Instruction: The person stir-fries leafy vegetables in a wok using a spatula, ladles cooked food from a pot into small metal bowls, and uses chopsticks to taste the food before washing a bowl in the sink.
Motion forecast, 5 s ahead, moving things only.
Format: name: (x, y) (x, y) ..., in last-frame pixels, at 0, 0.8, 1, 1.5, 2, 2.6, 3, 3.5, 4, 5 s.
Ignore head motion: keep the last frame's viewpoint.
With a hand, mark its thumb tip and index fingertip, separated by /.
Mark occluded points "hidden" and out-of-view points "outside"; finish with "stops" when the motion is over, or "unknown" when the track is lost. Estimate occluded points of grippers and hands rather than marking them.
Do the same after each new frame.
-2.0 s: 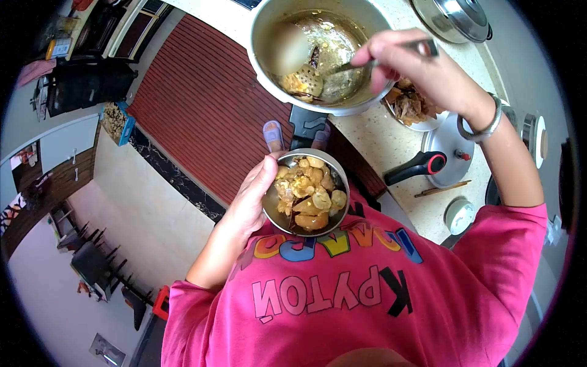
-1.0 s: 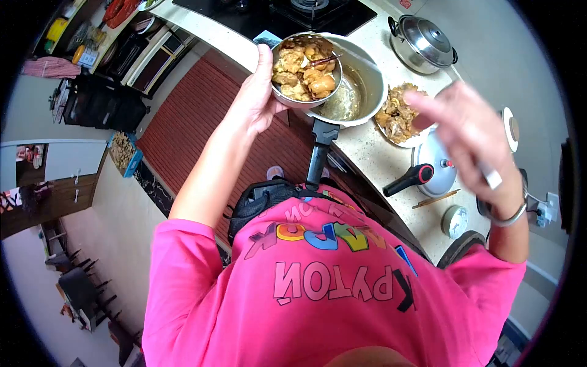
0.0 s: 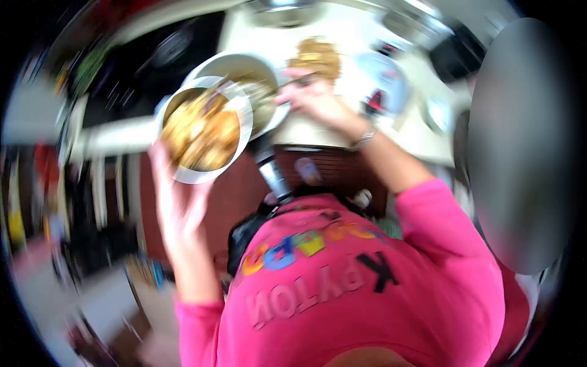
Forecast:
small steel bowl: (204, 129) (357, 212) (363, 196) (355, 110) (410, 84) (431, 246) outside outside (411, 364) (428, 350)
long-handled metal skimmer ladle: (275, 90) (266, 124) (266, 124) (266, 124) (266, 124) (266, 124) hidden hidden hidden hidden
pair of wooden chopsticks: (401, 110) (401, 110) (401, 110) (406, 107) (419, 115) (411, 314) outside outside outside outside
left hand: (155, 144)/(176, 123) (348, 189)/(359, 195) (350, 180)/(360, 179) (355, 96)/(339, 73) (413, 57)/(406, 62) (455, 223)/(444, 226) outside outside (419, 361)/(413, 360) (431, 350)/(430, 345)
right hand: (284, 89)/(282, 75) (395, 235)/(401, 225) (411, 183)/(411, 169) (399, 124)/(402, 122) (429, 113)/(430, 113) (419, 321)/(410, 315) outside outside outside outside

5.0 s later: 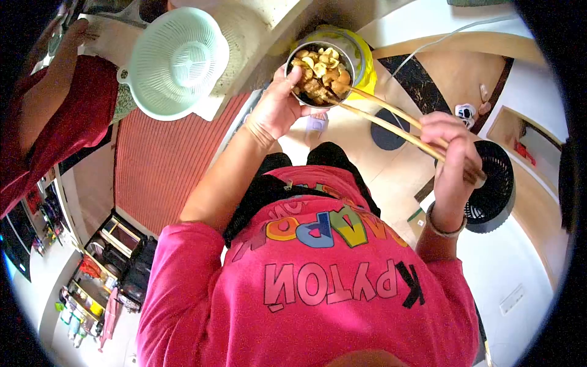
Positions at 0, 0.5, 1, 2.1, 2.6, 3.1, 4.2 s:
small steel bowl: (320, 74) (323, 72) (330, 86) (175, 157) (96, 158) (63, 112) (44, 88)
pair of wooden chopsticks: (404, 128) (422, 186) (446, 108) (250, 142) (39, 174) (46, 124) (42, 102)
left hand: (297, 65)/(312, 60) (298, 65)/(312, 58) (281, 79)/(309, 62) (124, 178)/(165, 128) (71, 174)/(93, 136) (39, 133)/(63, 98) (37, 112)/(53, 94)
right hand: (460, 135)/(430, 135) (441, 189)/(433, 169) (513, 147)/(497, 146) unknown

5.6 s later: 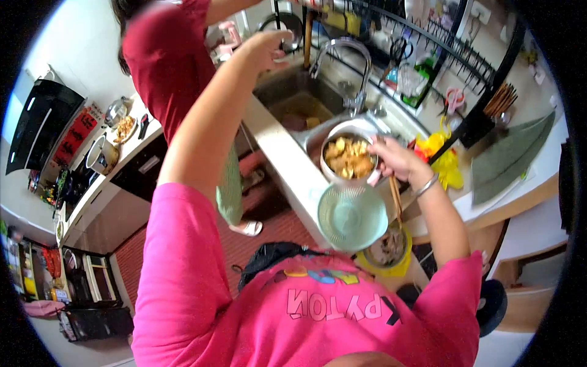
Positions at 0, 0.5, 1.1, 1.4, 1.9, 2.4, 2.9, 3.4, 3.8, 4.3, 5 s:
small steel bowl: (349, 159) (338, 150) (356, 132) (344, 137) (305, 129) (269, 128) (266, 104) (253, 102) (272, 95) (312, 114) (300, 149)
small steel bowl: hidden hidden (281, 122) (287, 140) (287, 148) (278, 142) (285, 121) (287, 119) (276, 124) (266, 141) (248, 179)
pair of wooden chopsticks: (393, 186) (380, 173) (394, 163) (385, 162) (363, 127) (333, 88) (350, 75) (342, 84) (353, 125) (360, 152) (337, 151)
left hand: (296, 33)/(282, 34) (252, 90)/(256, 105) (295, 150)/(293, 158) (289, 152)/(290, 147) (285, 155)/(292, 150) (290, 143)/(276, 139) (279, 133)/(269, 118) (279, 131)/(274, 116) (271, 137)/(275, 122) (256, 156)/(267, 142) (231, 198)/(245, 175)
right hand: (369, 142)/(369, 147) (357, 137)/(355, 136) (374, 121)/(374, 125) (361, 123)/(362, 127) (306, 108)/(313, 103) (285, 132)/(283, 124) (283, 88)/(285, 76) (279, 86)/(262, 66) (300, 84)/(287, 56) (331, 117)/(331, 114) (306, 121)/(308, 122)

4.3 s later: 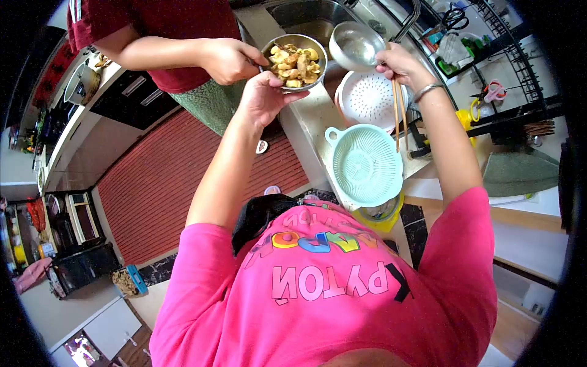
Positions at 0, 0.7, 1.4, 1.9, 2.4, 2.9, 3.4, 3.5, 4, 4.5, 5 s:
small steel bowl: (357, 46) (323, 81) (323, 81) (323, 81) (323, 81) (323, 81) (317, 83) (312, 81) (207, 61) (280, 19) (341, 23)
small steel bowl: (293, 63) (268, 109) (289, 92) (302, 86) (267, 83) (212, 51) hidden hidden hidden hidden hidden
pair of wooden chopsticks: (399, 106) (380, 98) (351, 87) (413, 101) (444, 225) (445, 171) (407, 124) (396, 116) (389, 82) (416, 81) (389, 62)
left hand: (279, 80)/(294, 64) (240, 132)/(259, 101) (273, 117)/(272, 78) (282, 106)/(298, 88) (261, 101)/(268, 83) (308, 97)/(283, 93) (307, 89)/(303, 83) (296, 93)/(295, 88) (187, 77)/(202, 66) (268, 19)/(275, 15) (334, 19)/(334, 18)
right hand: (376, 56)/(376, 53) (338, 51)/(338, 53) (420, 85)/(398, 88) (460, 143)/(453, 137) (456, 239)/(451, 235) (469, 203)/(464, 195) (451, 143)/(442, 141) (446, 128)/(438, 131) outside/(359, 15) (382, 46)/(391, 55) (371, 40)/(376, 46)

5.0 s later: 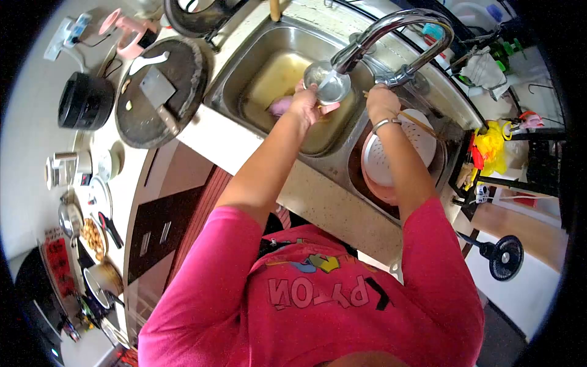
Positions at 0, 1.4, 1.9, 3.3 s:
small steel bowl: (327, 83) (309, 82) (138, 87) (139, 119)
left hand: (318, 85)/(312, 77) (302, 89)/(304, 72) (133, 101)/(117, 97) (199, 306)/(207, 307)
right hand: (377, 91)/(384, 92) (375, 92)/(381, 94) (358, 135)/(364, 128) (71, 69)/(72, 49)

